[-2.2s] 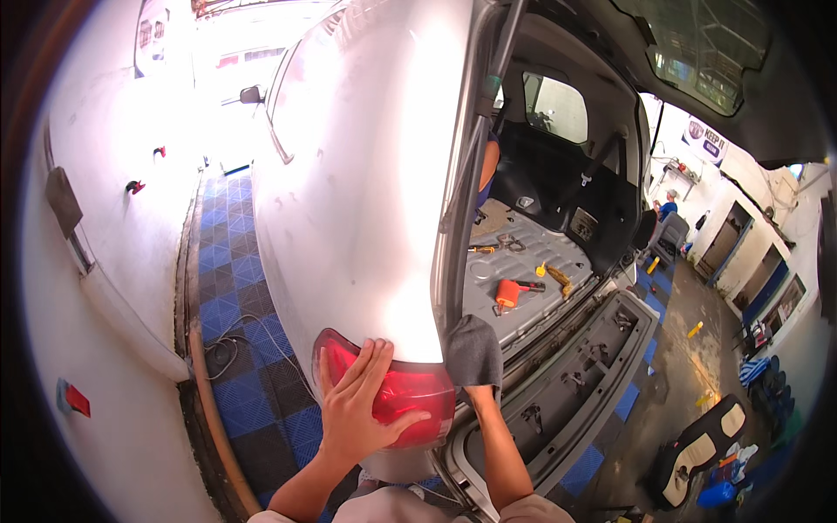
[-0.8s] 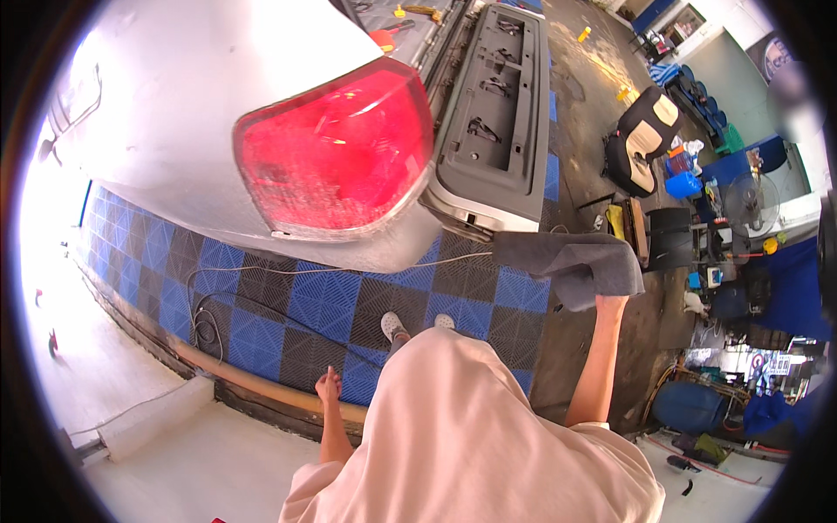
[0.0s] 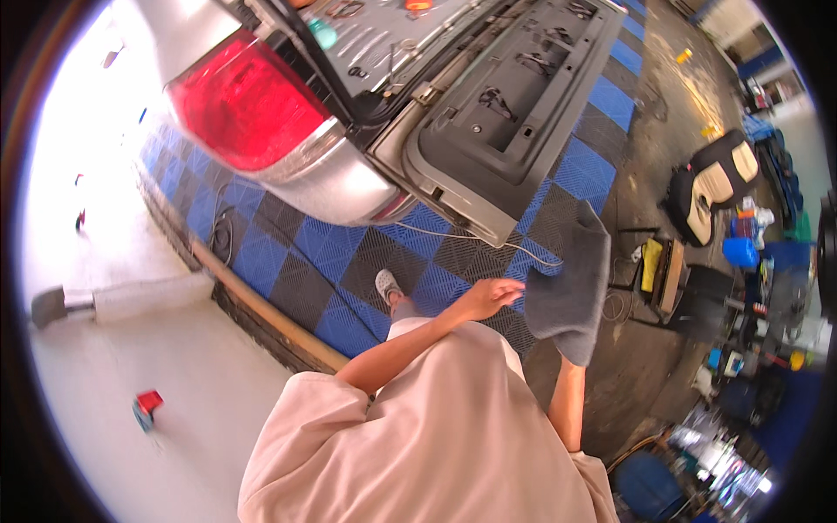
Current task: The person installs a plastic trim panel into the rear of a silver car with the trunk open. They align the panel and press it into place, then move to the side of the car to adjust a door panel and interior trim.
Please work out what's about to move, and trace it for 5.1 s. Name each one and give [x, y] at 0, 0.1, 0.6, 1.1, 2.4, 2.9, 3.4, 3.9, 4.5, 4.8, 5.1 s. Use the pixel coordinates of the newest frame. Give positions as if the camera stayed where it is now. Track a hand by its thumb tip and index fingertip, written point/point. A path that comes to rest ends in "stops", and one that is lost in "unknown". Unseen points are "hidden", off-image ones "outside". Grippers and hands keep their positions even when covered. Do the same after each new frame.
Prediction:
dark gray microfiber cloth: [572, 288] [587, 274] [529, 256] [482, 271] [490, 218] [499, 230] [478, 280] [459, 238] [427, 217] [465, 250] [467, 262]
left hand: [512, 297]/[519, 291] [529, 267]/[536, 256] [462, 228]/[467, 217] [439, 247]/[454, 234] [520, 218]/[506, 207] [520, 220]/[507, 210] [496, 269]/[483, 263] [463, 220]/[449, 215] [450, 214]/[438, 206] [484, 246]/[472, 237] [487, 248]/[474, 239]
right hand: [555, 306]/[573, 284] [573, 307]/[591, 283] [541, 294]/[553, 258] [477, 322]/[464, 278] [562, 234]/[562, 214] [520, 155]/[528, 143] [518, 150]/[526, 139] [524, 154]/[531, 145] [525, 158]/[530, 149] stops

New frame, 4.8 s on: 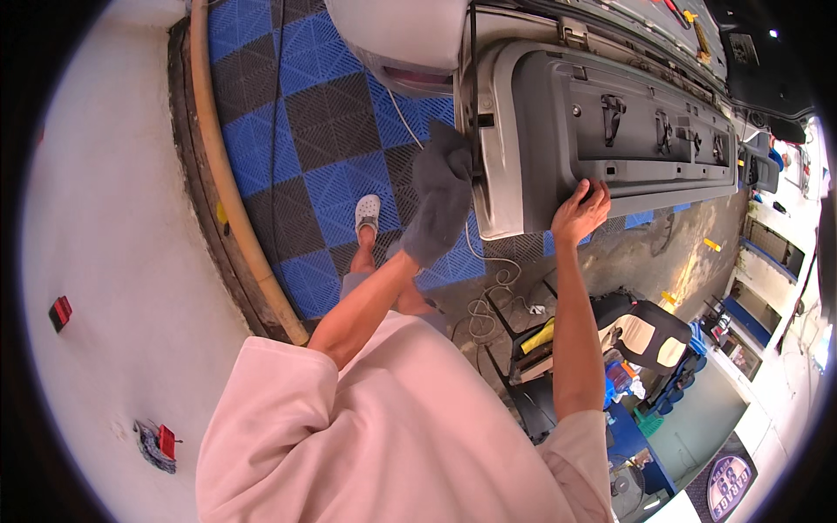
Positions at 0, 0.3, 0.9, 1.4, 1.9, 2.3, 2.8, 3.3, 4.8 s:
dark gray microfiber cloth: [439, 192] [429, 206] [444, 228] [463, 240] [480, 156] [482, 102] [491, 73] [508, 69] [624, 74]
left hand: [461, 210]/[459, 189] [461, 213]/[458, 192] [466, 238]/[468, 218] [483, 233]/[484, 215] [518, 160]/[518, 130] [507, 104]/[511, 75] [526, 78]/[536, 62] [531, 73]/[537, 59] [648, 80]/[653, 72]
right hand: [584, 181]/[593, 180] [583, 177]/[591, 174] [575, 166]/[584, 164] [572, 165]/[580, 163] [574, 171]/[584, 166] [575, 178]/[589, 174] [569, 185]/[586, 181] [566, 189]/[584, 183] [646, 169]/[661, 169]

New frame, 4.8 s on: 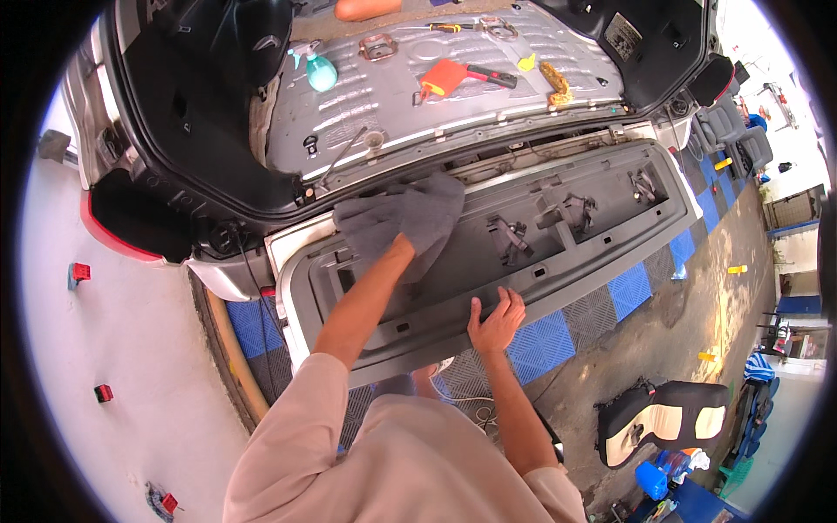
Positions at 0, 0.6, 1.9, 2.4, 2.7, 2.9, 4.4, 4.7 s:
dark gray microfiber cloth: [405, 220] [404, 228] [565, 168] [571, 172] [574, 169] [596, 158] [688, 120] [689, 150]
left hand: [442, 204]/[444, 191] [419, 225]/[422, 216] [586, 169]/[586, 164] [584, 165]/[581, 159] [588, 166]/[585, 160] [614, 160]/[611, 154] [692, 111]/[682, 100] [690, 131]/[681, 119]
right hand: [477, 298]/[504, 287] [472, 306]/[495, 294] [584, 255]/[603, 248] [578, 258]/[593, 245] [636, 239]/[649, 229] [668, 212]/[680, 204] [698, 180]/[698, 175] [695, 171]/[689, 165]

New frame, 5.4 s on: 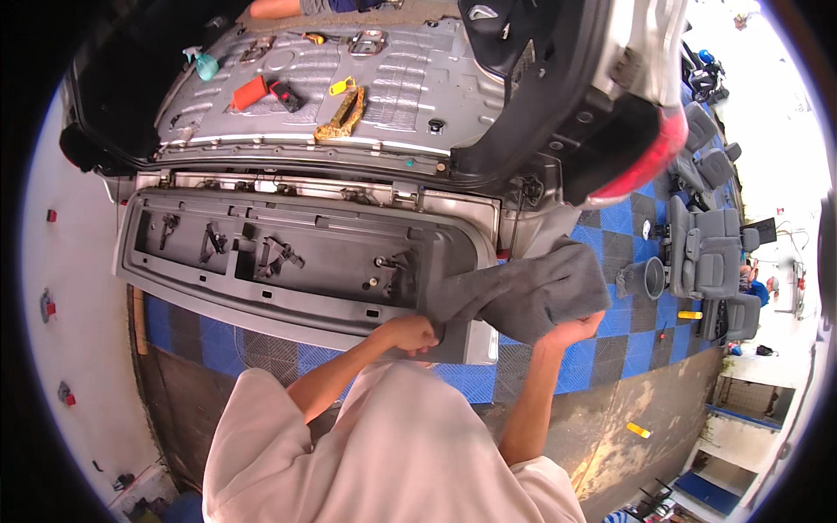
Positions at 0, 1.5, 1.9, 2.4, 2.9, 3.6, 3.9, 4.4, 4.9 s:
dark gray microfiber cloth: [534, 293] [513, 221] [491, 198] [488, 207] [446, 202] [447, 205] [457, 217] [459, 201] [362, 176]
left hand: [435, 347]/[431, 346] [288, 295]/[263, 278] [292, 296]/[266, 278] [292, 294]/[267, 276] [293, 292]/[266, 275] [292, 289]/[265, 275] [292, 289]/[266, 275] [299, 289]/[269, 273] [310, 296]/[280, 276]
right hand: [593, 303]/[585, 274] [530, 200]/[528, 187] [486, 208]/[489, 197] [492, 206]/[495, 192] [449, 198]/[449, 190] [392, 186]/[391, 177] [461, 194]/[461, 188] [450, 189]/[449, 179] [319, 173]/[320, 164]

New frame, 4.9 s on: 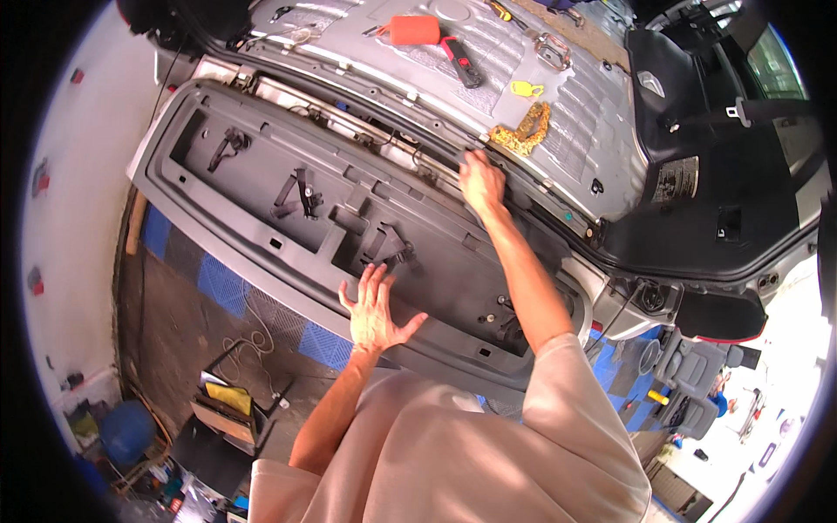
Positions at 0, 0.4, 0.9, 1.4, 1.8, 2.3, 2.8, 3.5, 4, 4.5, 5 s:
dark gray microfiber cloth: [513, 199] [498, 208] [457, 153] [455, 181] [418, 138] [341, 108] [314, 90] [311, 87] [273, 73] [266, 71] [252, 82]
left hand: [425, 316]/[391, 278] [355, 292]/[332, 260] [232, 207]/[201, 198] [228, 212]/[202, 202] [201, 209]/[185, 199] [178, 171]/[157, 163] [181, 175]/[152, 163] [189, 176]/[160, 164] [191, 175]/[165, 165] [186, 170]/[160, 164] unknown
right hand: [464, 169]/[467, 159] [499, 188]/[503, 175] [404, 135]/[409, 128] [464, 171]/[466, 159] [372, 124]/[375, 115] [340, 104]/[345, 97] [271, 84]/[274, 81] [268, 80]/[272, 80] [241, 73]/[240, 62] [230, 70]/[236, 63] [256, 76]/[262, 71]

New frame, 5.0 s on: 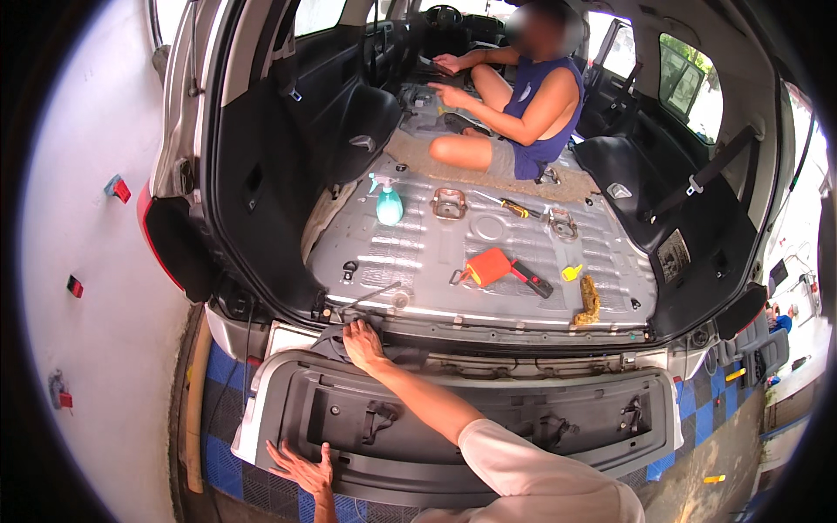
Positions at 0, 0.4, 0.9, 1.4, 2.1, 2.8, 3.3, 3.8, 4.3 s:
dark gray microfiber cloth: [347, 345] [364, 347] [399, 345] [446, 351] [558, 374] [645, 446] [647, 485] hidden hidden
right hand: [349, 339]/[351, 331] [385, 345]/[386, 339] [435, 351]/[436, 343] [492, 353]/[493, 346] [605, 374]/[606, 365] [682, 450]/[682, 441] [691, 484]/[679, 494] [559, 499]/[548, 498] [505, 520]/outside

